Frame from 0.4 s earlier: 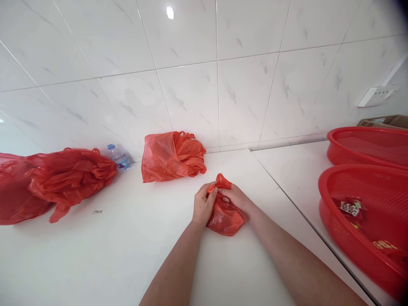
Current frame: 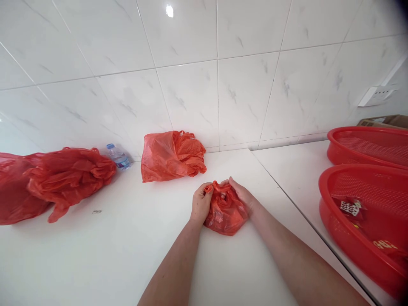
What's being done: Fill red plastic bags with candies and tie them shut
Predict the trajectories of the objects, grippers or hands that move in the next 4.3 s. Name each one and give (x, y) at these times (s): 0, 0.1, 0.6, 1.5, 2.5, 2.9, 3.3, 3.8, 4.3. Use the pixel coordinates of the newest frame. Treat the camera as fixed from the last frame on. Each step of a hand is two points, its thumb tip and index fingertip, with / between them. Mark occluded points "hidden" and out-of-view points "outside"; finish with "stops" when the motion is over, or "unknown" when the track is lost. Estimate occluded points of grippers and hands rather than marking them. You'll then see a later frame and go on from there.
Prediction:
filled red plastic bag: (225, 211) (225, 211) (224, 211) (226, 210) (224, 197) (226, 199) (157, 217) (96, 225) (96, 225)
left hand: (213, 187)/(216, 187) (212, 187)/(214, 187) (210, 185)/(213, 186) (217, 190)/(218, 190) (212, 190)/(205, 179) (216, 198)/(219, 193) (148, 218)/(148, 210) (161, 193)/(156, 182) (190, 151)/(178, 137)
right hand: (229, 180)/(222, 186) (225, 186)/(223, 188) (220, 196)/(217, 184) (230, 186)/(224, 182) (240, 180)/(239, 179) (233, 182)/(232, 181) (233, 184)/(230, 182) (226, 189)/(220, 189) (224, 189)/(218, 186)

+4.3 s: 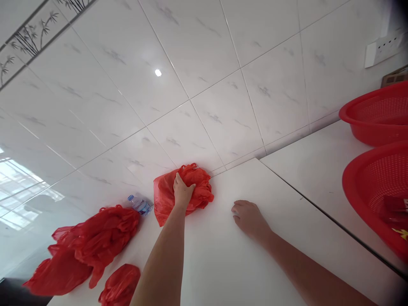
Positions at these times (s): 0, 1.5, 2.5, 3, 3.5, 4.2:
thin red plastic bag: hidden (243, 180) (246, 194) (231, 184) (220, 204) (209, 219)
red bag of spare bags: (180, 192) (173, 198) (169, 200) stops
crumpled bunch of red bags: hidden (219, 185) (226, 177) (230, 174) stops
left hand: (194, 184)/(180, 174) (215, 205)/(215, 203) (235, 210)/(230, 195) (217, 196)/(225, 198) unknown
right hand: (239, 215)/(232, 214) (242, 195)/(247, 184) (243, 206)/(244, 212) (237, 202)/(234, 202) (240, 210)/(231, 210) (237, 221)/(231, 225)

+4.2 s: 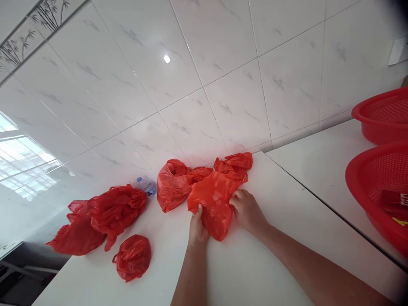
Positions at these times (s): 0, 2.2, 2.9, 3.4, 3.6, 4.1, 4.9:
thin red plastic bag: (214, 201) (244, 224) (227, 205) (222, 208) (225, 217) (230, 206) (235, 216)
left hand: (199, 204)/(203, 197) (233, 214)/(229, 200) (206, 208)/(197, 196) (217, 210)/(207, 198) (213, 212)/(214, 206) (196, 210)/(194, 206) (198, 210)/(200, 210)
right hand: (240, 204)/(234, 207) (238, 199)/(238, 201) (254, 194)/(256, 195) (239, 213)/(235, 203) (236, 227)/(227, 210) (283, 194)/(275, 188) unknown

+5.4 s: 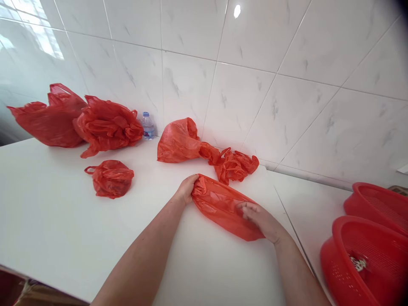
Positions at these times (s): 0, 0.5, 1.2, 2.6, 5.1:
thin red plastic bag: (226, 207) (235, 209) (231, 210) (227, 207) (229, 202)
left hand: (202, 176)/(201, 179) (217, 184)/(220, 178) (227, 206)/(228, 199) (211, 184)/(207, 188) (205, 184)/(206, 187)
right hand: (243, 207)/(237, 210) (241, 201)/(238, 197) (249, 198)/(246, 207) (238, 212)/(233, 200) unknown

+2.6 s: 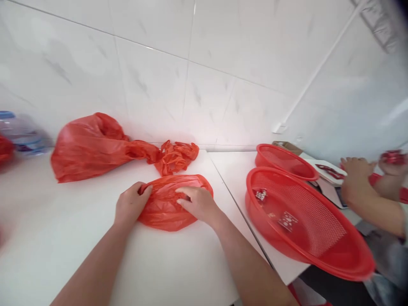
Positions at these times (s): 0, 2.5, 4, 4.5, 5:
red candy packet with white dots: (288, 222) hidden (178, 192) stops

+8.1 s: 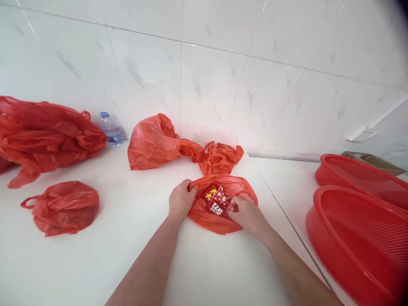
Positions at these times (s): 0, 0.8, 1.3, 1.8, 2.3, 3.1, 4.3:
thin red plastic bag: (221, 204) (220, 203) (227, 201) (222, 203) (224, 203) (224, 202) (212, 177)
red candy packet with white dots: (221, 197) (221, 197) (221, 197) (222, 197) (235, 190) (219, 206) (219, 206)
left hand: (195, 186)/(195, 189) (198, 186)/(196, 188) (201, 184)/(198, 188) (202, 182)/(199, 185) (201, 178)/(198, 182) (200, 178)/(198, 183) (194, 155)/(192, 155)
right hand: (230, 212)/(235, 211) (242, 200)/(242, 199) (264, 192)/(259, 185) (230, 203)/(226, 192) (241, 197)/(239, 186) (229, 187)/(226, 183) (215, 156)/(216, 157)

